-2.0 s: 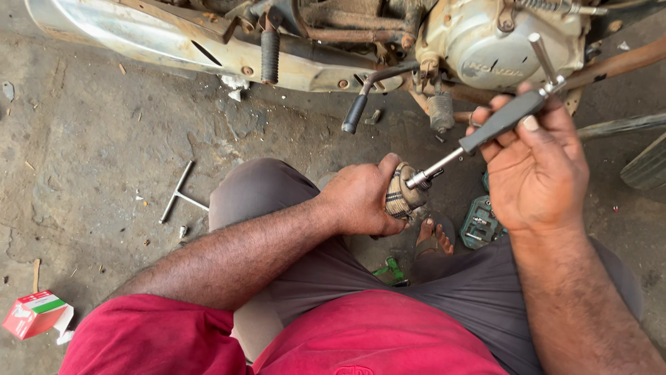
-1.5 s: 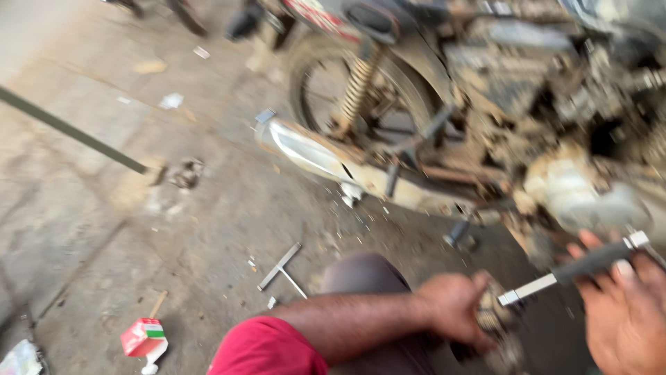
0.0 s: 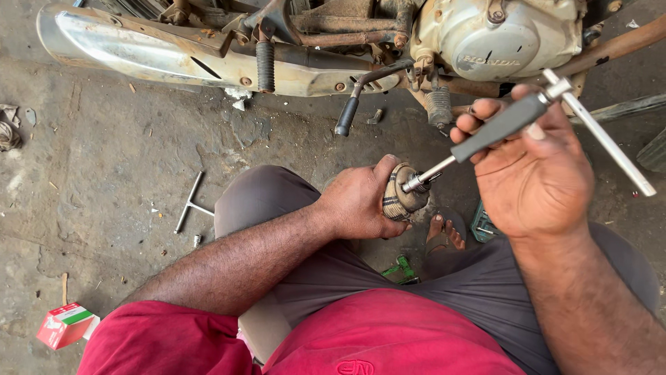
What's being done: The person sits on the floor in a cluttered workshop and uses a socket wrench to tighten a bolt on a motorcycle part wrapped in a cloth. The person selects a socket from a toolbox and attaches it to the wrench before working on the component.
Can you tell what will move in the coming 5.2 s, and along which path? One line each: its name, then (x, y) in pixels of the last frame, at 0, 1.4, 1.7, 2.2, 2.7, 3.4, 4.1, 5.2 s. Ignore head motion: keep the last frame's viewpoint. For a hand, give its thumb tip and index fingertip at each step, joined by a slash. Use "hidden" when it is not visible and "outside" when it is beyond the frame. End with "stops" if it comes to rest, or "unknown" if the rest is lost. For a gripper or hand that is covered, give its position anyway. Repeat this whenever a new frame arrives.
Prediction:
T-handle socket wrench with dark grip: (493, 130) (489, 143) (485, 127) (494, 133) (503, 139) (499, 140) (497, 151) (557, 183)
left hand: (401, 229)/(398, 168) (397, 231)/(395, 169) (396, 229)/(395, 166) (397, 228)/(397, 171) (400, 228)/(398, 168) (398, 225)/(396, 161) (398, 227)/(398, 162) (394, 214)/(398, 171)
right hand: (529, 131)/(516, 99) (507, 128)/(513, 109) (515, 128)/(521, 102) (521, 127)/(520, 108) (542, 131)/(537, 109) (538, 140)/(524, 111) (513, 140)/(522, 114) (599, 184)/(613, 150)

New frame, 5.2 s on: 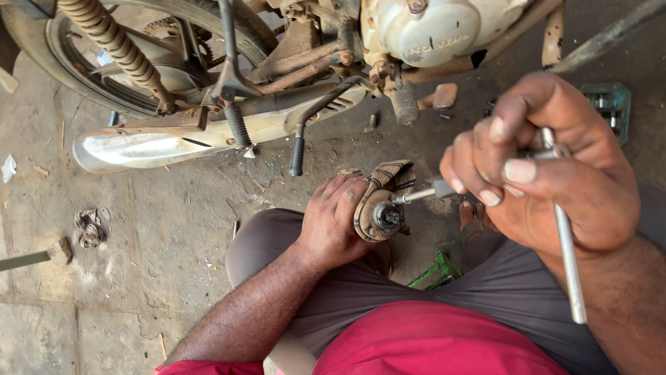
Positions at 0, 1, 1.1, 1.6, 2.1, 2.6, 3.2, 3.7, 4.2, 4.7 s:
T-handle socket wrench with dark grip: (468, 179) (430, 191) (438, 170) (451, 130) (441, 134) (463, 153) (447, 168) (459, 153) (449, 172) (451, 154)
starter motor wrapped in checked cloth: (376, 213) (372, 191) (363, 183) (364, 175) (360, 178) (395, 202) (378, 204) (378, 209) (386, 221) (390, 209)
left hand: (386, 226)/(371, 186) (373, 209)/(355, 172) (367, 205)/(347, 164) (363, 199)/(351, 158) (365, 209)/(353, 167) (402, 237)/(388, 181) (394, 237)/(378, 176) (394, 243)/(378, 180) (399, 258)/(389, 193) (406, 247)/(390, 183)
right hand: (513, 168)/(506, 133) (494, 204)/(457, 173) (482, 174)/(457, 137) (464, 105)/(489, 108) (456, 112)/(476, 116) (467, 111)/(493, 112) (463, 124)/(484, 137) (492, 114)/(508, 125) (459, 136)/(483, 138) (492, 117)/(479, 102)

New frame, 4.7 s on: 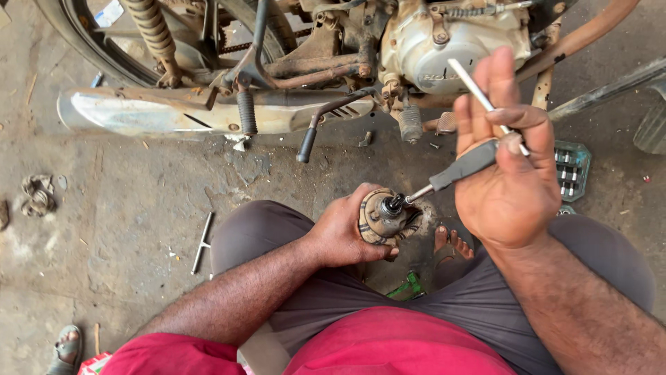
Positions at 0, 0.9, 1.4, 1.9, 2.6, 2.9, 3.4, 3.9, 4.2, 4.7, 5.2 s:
T-handle socket wrench with dark grip: (466, 165) (459, 138) (445, 137) (450, 142) (470, 133) (465, 135) (451, 142) (453, 147) (450, 149) (447, 153) (455, 141)
starter motor wrapped in checked cloth: (384, 217) (381, 210) (382, 214) (385, 216) (396, 209) (394, 208) (389, 215) (385, 222) (387, 230) (389, 226) (382, 225)
left hand: (393, 255)/(387, 193) (390, 251)/(386, 186) (390, 254)/(387, 190) (392, 254)/(390, 189) (407, 250)/(397, 186) (404, 247)/(394, 184) (395, 256)/(394, 191) (390, 264)/(393, 197) stops
right hand: (508, 137)/(499, 123) (460, 129)/(475, 106) (450, 145)/(453, 119) (454, 133)/(461, 112) (484, 124)/(475, 100) (472, 128)/(486, 110) (466, 131)/(481, 107) (453, 140)/(461, 116) (479, 144)/(446, 115) (474, 151)/(465, 117) (491, 144)/(470, 109)

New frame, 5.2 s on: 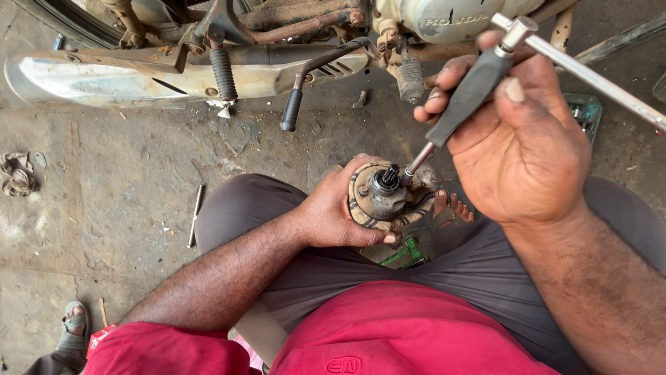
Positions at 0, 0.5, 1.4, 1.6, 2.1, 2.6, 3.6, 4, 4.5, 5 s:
T-handle socket wrench with dark grip: (467, 101) (471, 102) (481, 100) (480, 101) (475, 105) (474, 108) (480, 102) (476, 94) (480, 129) (501, 142)
starter motor wrapped in checked cloth: (380, 197) (390, 196) (392, 192) (388, 192) (387, 193) (390, 195) (386, 193) (387, 195) (396, 206) (400, 209)
left hand: (388, 243)/(391, 169) (396, 242)/(399, 169) (399, 240)/(400, 167) (395, 239)/(396, 167) (394, 241)/(396, 167) (395, 243)/(396, 171) (392, 242)/(395, 168) (393, 243)/(394, 169) (397, 251)/(402, 179) (400, 251)/(406, 180)
right hand: (512, 103)/(487, 60) (517, 97)/(491, 68) (533, 95)/(500, 59) (502, 89)/(508, 68) (486, 97)/(501, 63) (496, 99)/(495, 64) (528, 99)/(508, 71) (522, 85)/(491, 54) (517, 79)/(491, 115) (553, 90)/(520, 127)

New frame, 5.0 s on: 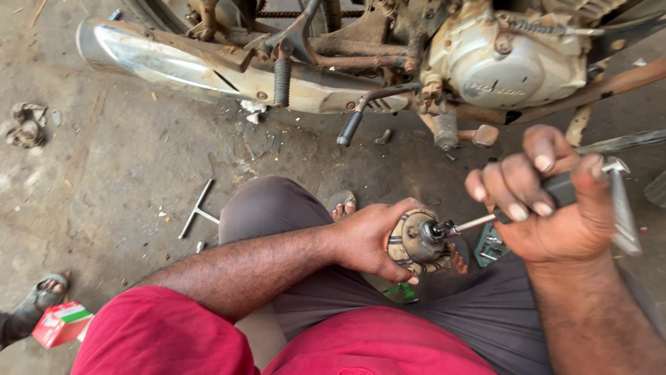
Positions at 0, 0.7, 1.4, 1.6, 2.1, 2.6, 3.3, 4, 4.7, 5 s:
T-handle socket wrench with dark grip: (541, 196) (524, 161) (527, 152) (536, 162) (548, 173) (544, 163) (519, 144) (511, 160) (525, 148) (516, 173)
starter motor wrapped in checked cloth: (418, 241) (412, 228) (416, 229) (414, 225) (421, 229) (413, 230) (407, 218) (409, 217) (405, 214) (404, 223)
left hand: (411, 281)/(429, 215) (409, 272)/(422, 206) (411, 273)/(427, 205) (410, 269)/(422, 202) (414, 272)/(430, 206) (408, 276)/(425, 210) (406, 261)/(417, 196) (405, 261)/(418, 198) (406, 258)/(416, 192) (398, 265)/(414, 200)
right hand: (597, 162)/(558, 187) (562, 157)/(555, 122) (581, 155)/(552, 133) (630, 156)/(567, 154) (595, 152)/(567, 133) outside/(621, 121) (623, 131)/(591, 74) (597, 134)/(571, 91) (636, 109)/(589, 84) (577, 100)/(527, 118)

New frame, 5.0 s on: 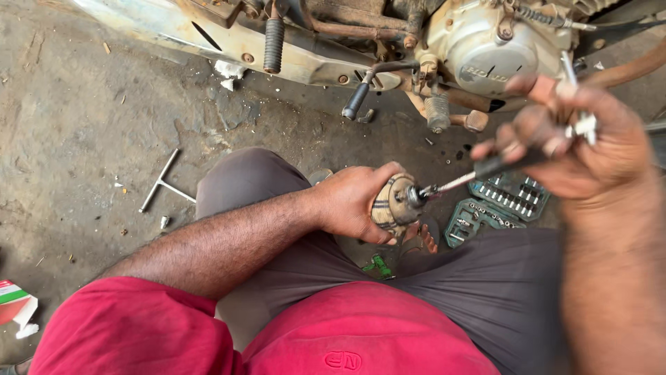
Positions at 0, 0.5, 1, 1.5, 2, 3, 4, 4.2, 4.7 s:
T-handle socket wrench with dark grip: (515, 158) (514, 131) (511, 158) (508, 144) (516, 130) (519, 120) (518, 128) (520, 118) (520, 119)
starter motor wrapped in checked cloth: (396, 203) (394, 195) (392, 201) (395, 196) (396, 189) stops
left hand: (389, 244)/(407, 181) (393, 235)/(405, 175) (384, 240)/(397, 181) (390, 236)/(401, 176) (394, 229)/(403, 170) stops
right hand: (581, 91)/(533, 104) (629, 105)/(590, 75) (541, 122)/(518, 105) (591, 88)/(541, 107) (523, 109)/(523, 109) (543, 121)/(539, 99) (532, 121)/(544, 100) (544, 114)/(550, 95) (543, 121)/(553, 92)

